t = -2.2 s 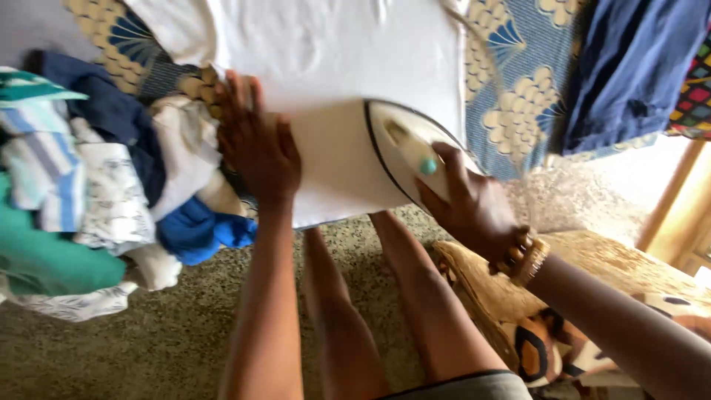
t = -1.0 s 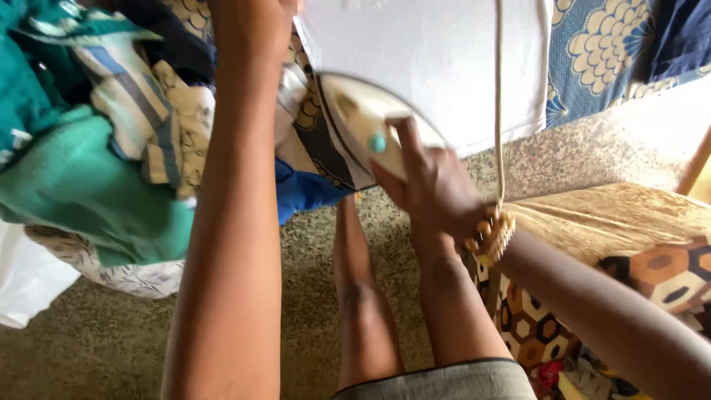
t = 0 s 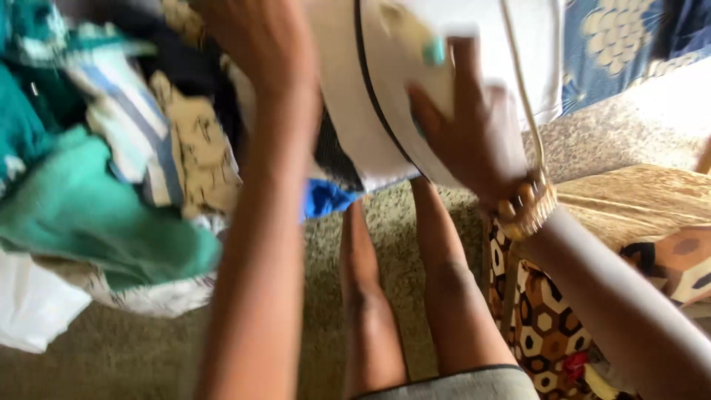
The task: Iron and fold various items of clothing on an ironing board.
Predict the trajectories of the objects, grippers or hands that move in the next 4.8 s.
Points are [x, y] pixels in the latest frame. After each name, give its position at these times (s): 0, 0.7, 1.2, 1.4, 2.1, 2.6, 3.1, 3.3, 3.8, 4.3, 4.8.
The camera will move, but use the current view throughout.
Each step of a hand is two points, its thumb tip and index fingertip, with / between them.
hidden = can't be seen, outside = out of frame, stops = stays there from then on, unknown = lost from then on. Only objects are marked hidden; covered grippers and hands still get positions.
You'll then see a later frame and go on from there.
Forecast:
white and teal iron: [428, 83] outside outside outside outside outside outside outside outside [585, 29] [549, 65]
right hand: [407, 89]/[440, 41] outside outside outside outside outside outside outside outside [566, 57]/outside [532, 105]/[533, 50]

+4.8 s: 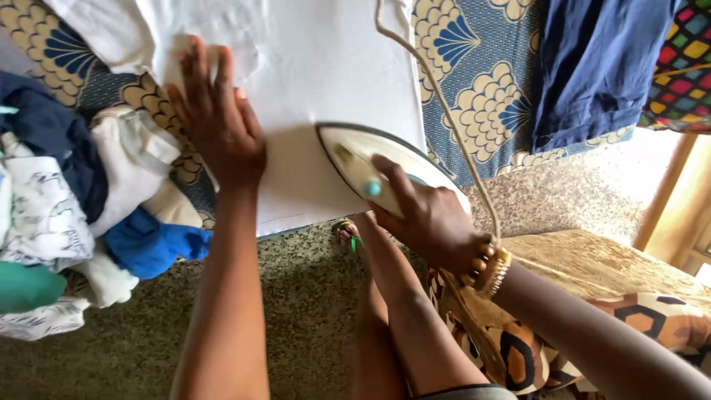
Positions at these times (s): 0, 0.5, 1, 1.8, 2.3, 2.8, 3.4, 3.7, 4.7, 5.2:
white and teal iron: [389, 172] [399, 168] [361, 147] [293, 223] [320, 113] [442, 62] outside outside outside outside
small white T-shirt: [306, 78] [306, 78] [306, 78] [306, 78] [306, 78] [306, 78] [306, 78] [306, 78] [265, 84] [307, 70]
left hand: [237, 93]/[222, 47] [238, 37]/outside [200, 27]/outside [169, 5]/outside [211, 60]/[197, 15] [306, 46]/outside [330, 40]/outside [336, 42]/outside outside outside
right hand: [372, 204]/[377, 157] [380, 205]/[368, 156] [336, 195]/[321, 132] [254, 269]/[249, 218] [303, 88]/[337, 41] [456, 56]/[470, 30] outside outside outside outside

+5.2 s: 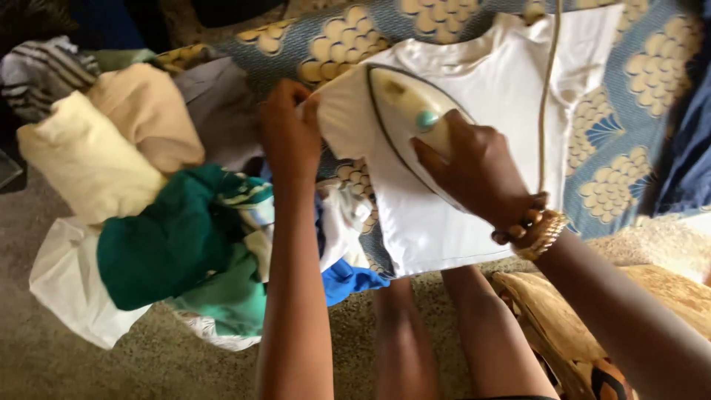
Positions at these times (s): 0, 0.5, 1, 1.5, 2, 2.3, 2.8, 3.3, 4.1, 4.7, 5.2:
white and teal iron: [428, 128] [439, 127] [533, 149] [565, 141] outside outside outside outside outside stops
small white T-shirt: [461, 150] [450, 151] [435, 146] [435, 146] [435, 146] [429, 143] [482, 161] [497, 178] [501, 218] [522, 242] [530, 326]
left hand: [313, 94]/[299, 96] [308, 101]/[296, 96] [295, 95]/[292, 75] [440, 76]/[434, 34] [447, 76]/[443, 38] [450, 70]/[437, 32] [545, 136]/[537, 132] [599, 185]/[583, 170] [603, 253]/[657, 219] outside outside/[432, 378]
right hand: [416, 144]/[436, 135] [422, 134]/[442, 123] [532, 130]/[550, 125] [566, 128]/[588, 135] outside outside outside [707, 130]/outside [654, 251]/[643, 221] outside outside

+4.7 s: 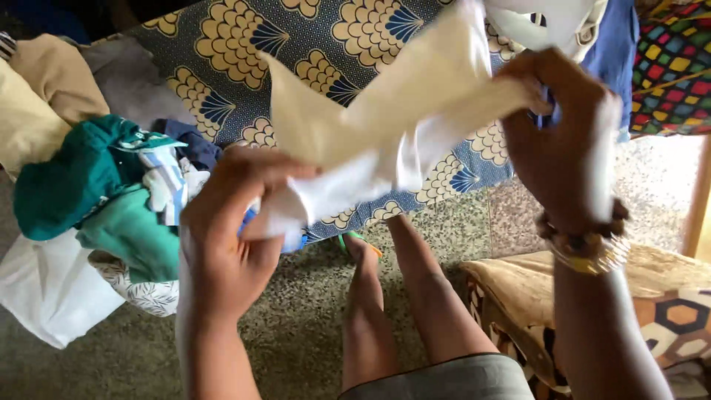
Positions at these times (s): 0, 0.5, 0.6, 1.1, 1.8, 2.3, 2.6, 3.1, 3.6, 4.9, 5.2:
white and teal iron: [544, 22] [544, 22] [544, 22] [544, 22] [544, 22] [544, 22] [544, 22] [544, 22] [544, 22] [470, 31] [345, 68]
small white T-shirt: [389, 128] [422, 214] [396, 165] [355, 96] [356, 95] [354, 105] stops
left hand: [282, 187]/[297, 166] [278, 272]/[291, 206] [270, 163]/[264, 124] [314, 119]/[273, 119] [347, 171]/[317, 173] [341, 214]/[315, 201] [334, 183]/[300, 166] [296, 66]/[261, 45] [273, 40]/[245, 23] [333, 71]/[309, 43] [262, 72]/[245, 47]
right hand: [515, 81]/[507, 69] [540, 76]/[538, 28] [459, 44]/[452, 1] [418, 105]/[452, 84] [440, 157]/[453, 159] [457, 166]/[474, 154] [466, 122]/[476, 100] [419, 67]/[414, 25] [364, 30]/[368, 6] [464, 25]/[470, 26] [338, 74]/[350, 66]

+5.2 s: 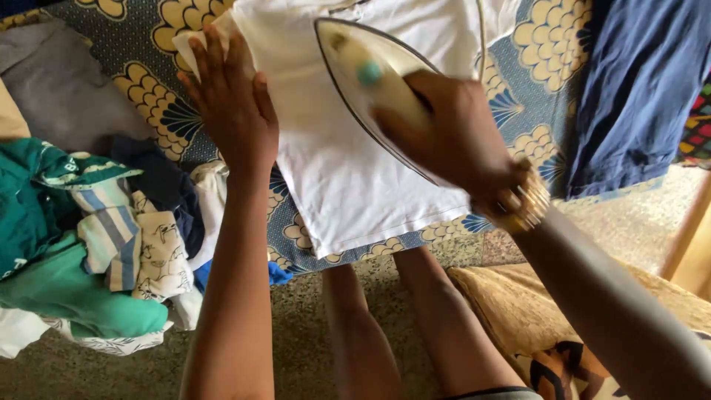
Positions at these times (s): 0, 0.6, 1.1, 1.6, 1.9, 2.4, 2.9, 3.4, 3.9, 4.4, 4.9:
white and teal iron: [389, 94] [413, 97] [477, 104] [440, 123] [458, 54] [448, 76] [476, 102] [476, 86] [465, 106] [433, 113] [425, 119]
left hand: [260, 73]/[235, 33] [309, 58]/[295, 18] [323, 61]/[318, 13] [335, 38]/outside [323, 29]/outside [319, 25]/outside [309, 39]/outside [300, 39]/outside [299, 42]/outside [295, 38]/[277, 3] [286, 56]/[266, 9]
right hand: [382, 112]/[399, 97] [380, 103]/[403, 87] [460, 79]/[484, 80] [433, 135]/[453, 117] [453, 26]/[481, 19] [454, 83]/[484, 54] [471, 92]/[501, 77] [468, 60]/[498, 52] [446, 86]/[468, 81] [422, 119]/[448, 108] [414, 123]/[431, 97]

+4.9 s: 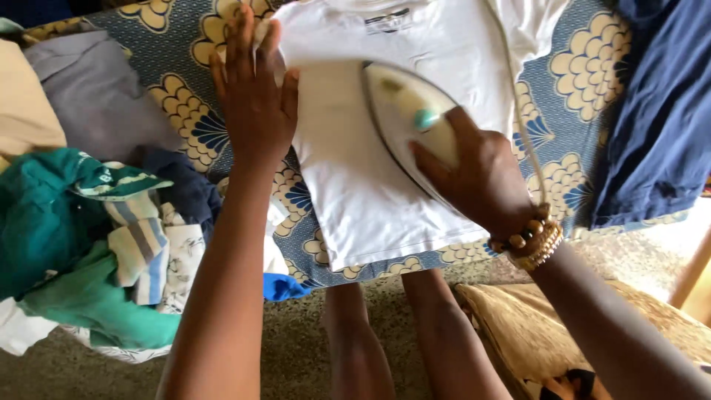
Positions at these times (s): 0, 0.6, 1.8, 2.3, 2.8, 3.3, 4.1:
white and teal iron: [424, 133] [337, 115] [350, 233] [429, 209] [483, 147] [511, 128] [483, 94]
small white T-shirt: [389, 128] [386, 118] [387, 130] [375, 114] stops
left hand: [288, 67]/[268, 19] [231, 42]/[202, 33] [217, 86]/[182, 74] [347, 183]/[337, 147] [374, 137]/[355, 96] [393, 136]/[370, 97] [349, 86]/[312, 48]
right hand: [414, 141]/[432, 116] [321, 118]/[344, 100] [351, 260]/[364, 244] [420, 200]/[443, 183] [479, 123]/[503, 114] [505, 121]/[528, 112] [474, 124]/[498, 104]

